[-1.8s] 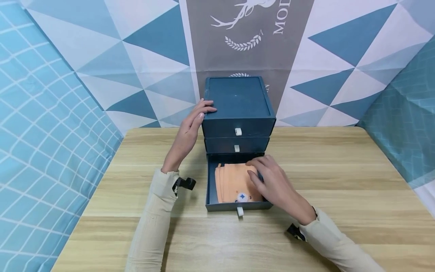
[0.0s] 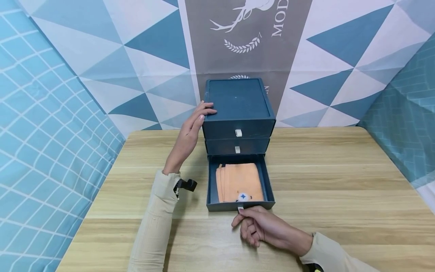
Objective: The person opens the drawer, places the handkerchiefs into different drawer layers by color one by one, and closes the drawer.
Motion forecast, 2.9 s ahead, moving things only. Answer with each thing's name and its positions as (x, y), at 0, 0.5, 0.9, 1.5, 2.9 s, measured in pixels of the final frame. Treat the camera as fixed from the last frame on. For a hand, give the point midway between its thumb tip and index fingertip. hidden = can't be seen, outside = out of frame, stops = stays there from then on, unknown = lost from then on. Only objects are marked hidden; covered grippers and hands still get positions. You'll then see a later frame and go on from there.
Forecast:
dark teal drawer with white pull tab: (241, 190) (241, 185) (240, 180) (239, 175) hidden
right hand: (232, 221) (234, 215) (232, 208) (233, 195) unknown

